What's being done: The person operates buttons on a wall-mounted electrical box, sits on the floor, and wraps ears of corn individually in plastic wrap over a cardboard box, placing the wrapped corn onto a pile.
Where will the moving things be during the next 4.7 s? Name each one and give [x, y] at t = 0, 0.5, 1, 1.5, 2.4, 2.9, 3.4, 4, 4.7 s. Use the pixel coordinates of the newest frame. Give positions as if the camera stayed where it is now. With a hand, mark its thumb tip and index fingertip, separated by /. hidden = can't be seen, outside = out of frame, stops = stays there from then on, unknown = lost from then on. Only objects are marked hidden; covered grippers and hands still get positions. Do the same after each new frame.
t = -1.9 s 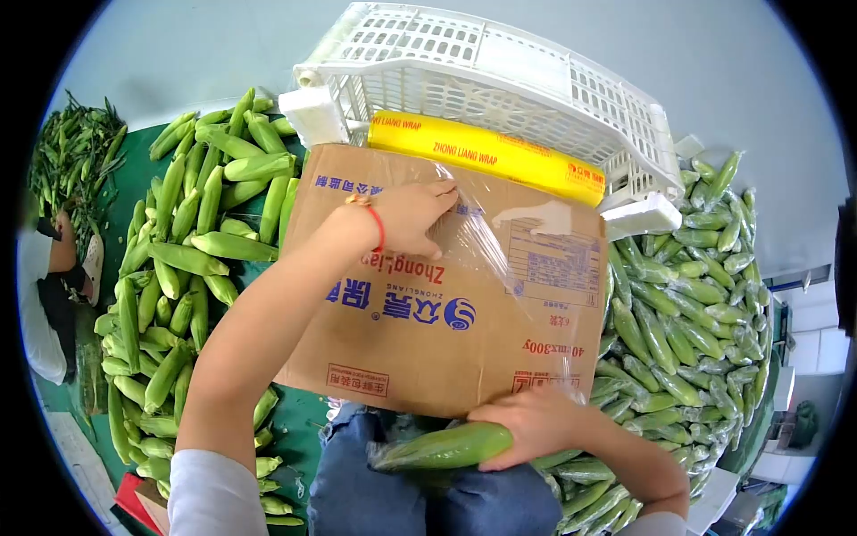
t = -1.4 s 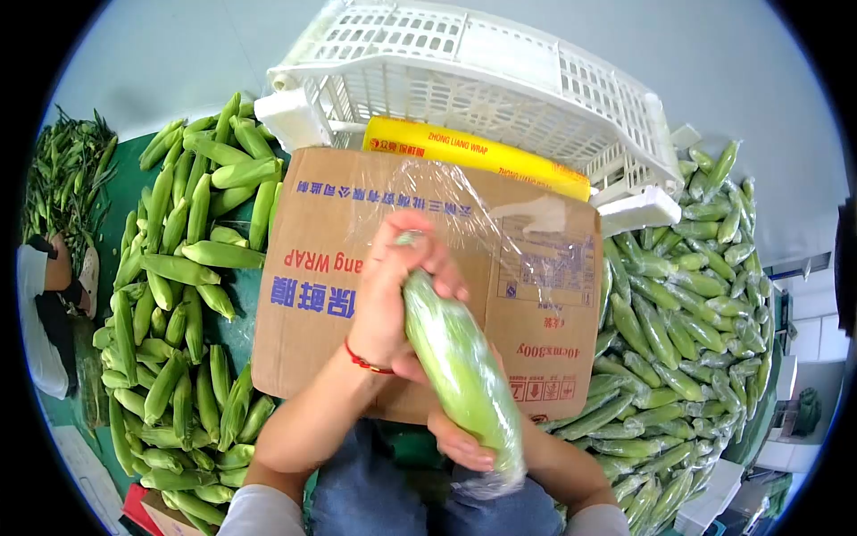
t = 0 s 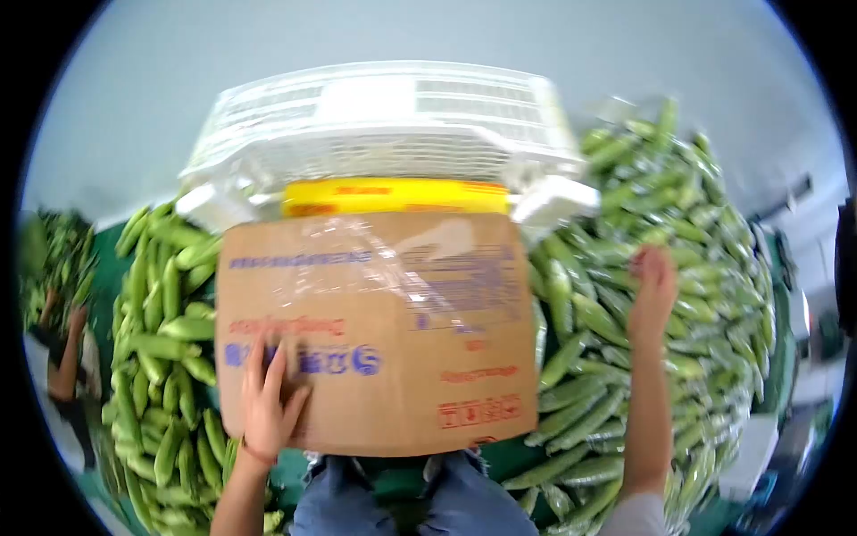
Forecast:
ear of corn: [200, 368] [200, 368] [196, 364] [185, 404] [344, 371] [356, 379] [361, 473] [332, 405] [557, 379]
left hand: [300, 389]/[284, 345] [250, 346]/[252, 339] [213, 369]/[191, 373] [211, 449]/[198, 423] [260, 315]/[264, 313] [357, 355]/[333, 292] [347, 285]/[354, 227] [269, 316]/[270, 286] [435, 455]/[449, 392]
right hand: [646, 267]/[648, 253] [503, 332]/[505, 330] [488, 394]/[488, 395] [469, 418]/[473, 416] [387, 361]/[394, 343] [373, 400]/[371, 365] [405, 475]/[395, 430] [372, 420]/[323, 414] [621, 379]/[603, 316]

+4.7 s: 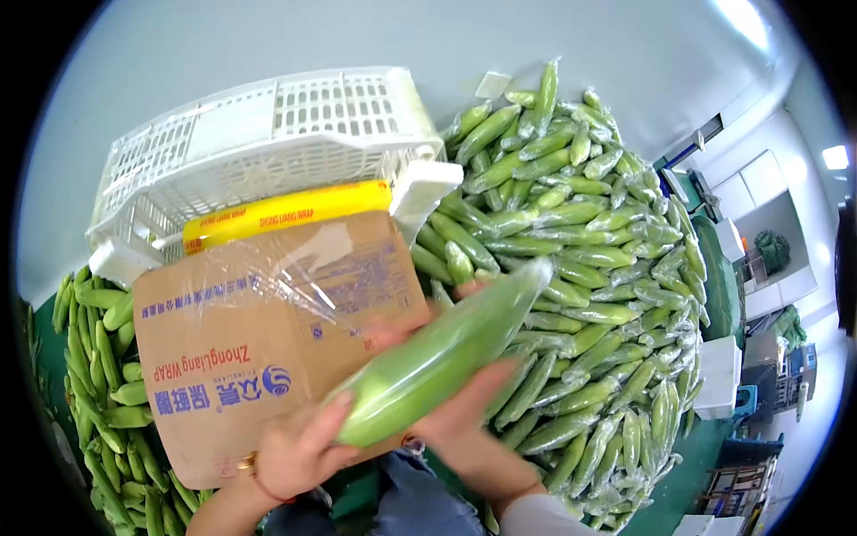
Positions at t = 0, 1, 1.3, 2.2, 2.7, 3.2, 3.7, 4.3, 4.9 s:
ear of corn: hidden hidden hidden [275, 414] [258, 386] [293, 443] [227, 337] [271, 413] [358, 412]
yellow roll of plastic wrap: [287, 213] [281, 214] [234, 226] [237, 228] [237, 228] [257, 214] [283, 213] stops
left hand: [355, 455]/[343, 391] [175, 312]/[175, 311] [223, 502]/[217, 494] [251, 449]/[243, 416] [199, 440]/[195, 430] [299, 460]/[271, 418] [238, 295]/[244, 249] [241, 363]/[217, 314] [265, 423]/[292, 447]
right hand: [503, 344]/[471, 285] [373, 295]/[377, 292] [409, 417]/[412, 412] [408, 430]/[409, 422] [291, 379]/[297, 347] [306, 417]/[320, 396] [265, 358]/[249, 315] [317, 389]/[266, 446] [399, 328]/[396, 302]

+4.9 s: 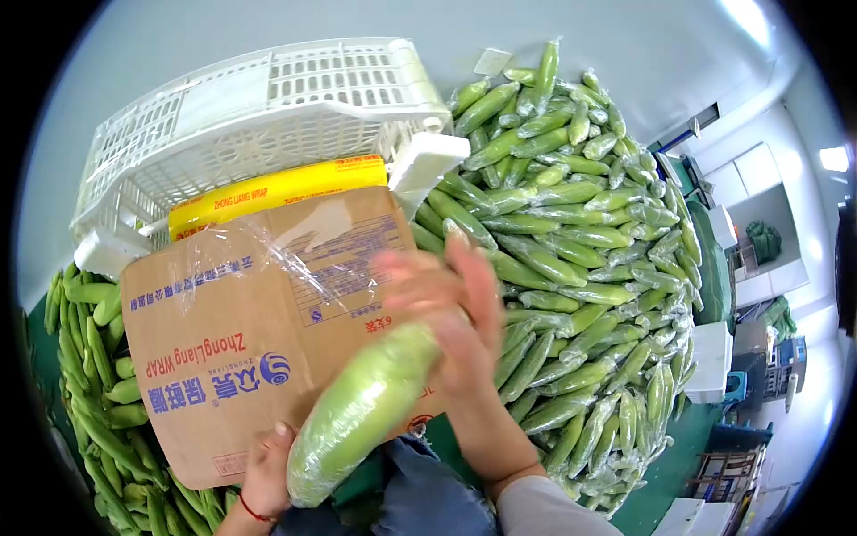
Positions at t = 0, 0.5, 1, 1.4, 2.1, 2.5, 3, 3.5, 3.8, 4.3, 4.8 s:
ear of corn: [368, 402] [480, 289] hidden hidden hidden hidden hidden hidden hidden hidden hidden
ear of corn: hidden hidden hidden hidden [116, 460] [294, 402] [256, 381] [282, 428] [239, 334] [224, 323] [262, 441]
yellow roll of plastic wrap: [277, 192] [277, 192] [277, 192] [275, 190] [258, 195] [258, 195] [258, 195] [229, 202] [222, 209] [222, 209] [247, 201]
left hand: [266, 417]/[295, 440] [376, 421]/[366, 347] [193, 358]/[167, 319] [163, 386]/[158, 382] [151, 484]/[140, 478] [282, 436]/[283, 389] [177, 425]/[171, 415] [283, 455]/[238, 400] [219, 296]/[205, 275] [220, 283]/[197, 234] [244, 317]/[224, 241]
right hand: [417, 311]/[413, 283] [470, 296]/[446, 280] [387, 289]/[384, 265] [437, 302]/[438, 298] [428, 388]/[428, 388] [428, 414]/[426, 408] [304, 354]/[310, 340] [306, 405]/[321, 383] [274, 368]/[248, 326] [255, 338]/[227, 298] [304, 449]/[283, 405]

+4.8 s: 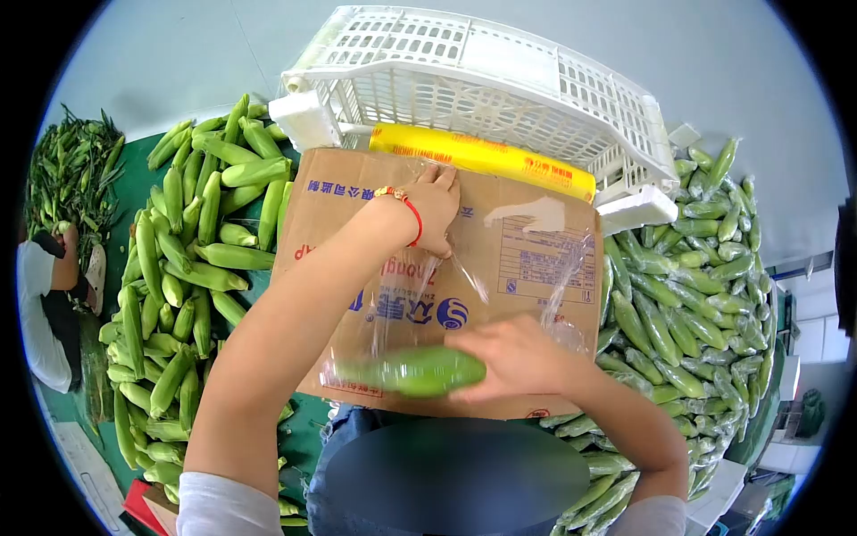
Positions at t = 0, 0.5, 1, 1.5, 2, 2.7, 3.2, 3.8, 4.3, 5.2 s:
ear of corn: [418, 371] [524, 395] [395, 381] [471, 391] [539, 355] [662, 350] hidden hidden hidden hidden
yellow roll of plastic wrap: [483, 157] [487, 158] [487, 158] [487, 158] [487, 158] [487, 158] [487, 158] [487, 158] [488, 157] [462, 155]
left hand: [440, 253]/[450, 179] [505, 370]/[525, 342] [298, 269]/[324, 249] [338, 343]/[363, 382] [457, 398]/[456, 362] [445, 430]/[422, 424] [421, 445]/[434, 412] [395, 187]/[397, 173] [384, 206]/[381, 191] [282, 376]/[264, 380]
right hand: [462, 394]/[460, 347] [538, 389]/[509, 391] [444, 392]/[388, 401] [568, 391]/[568, 349] [635, 309]/[616, 290] [700, 354]/[685, 337] [742, 309]/[734, 303] [563, 264]/[562, 260] [583, 289]/[580, 288] [560, 396]/[557, 396]

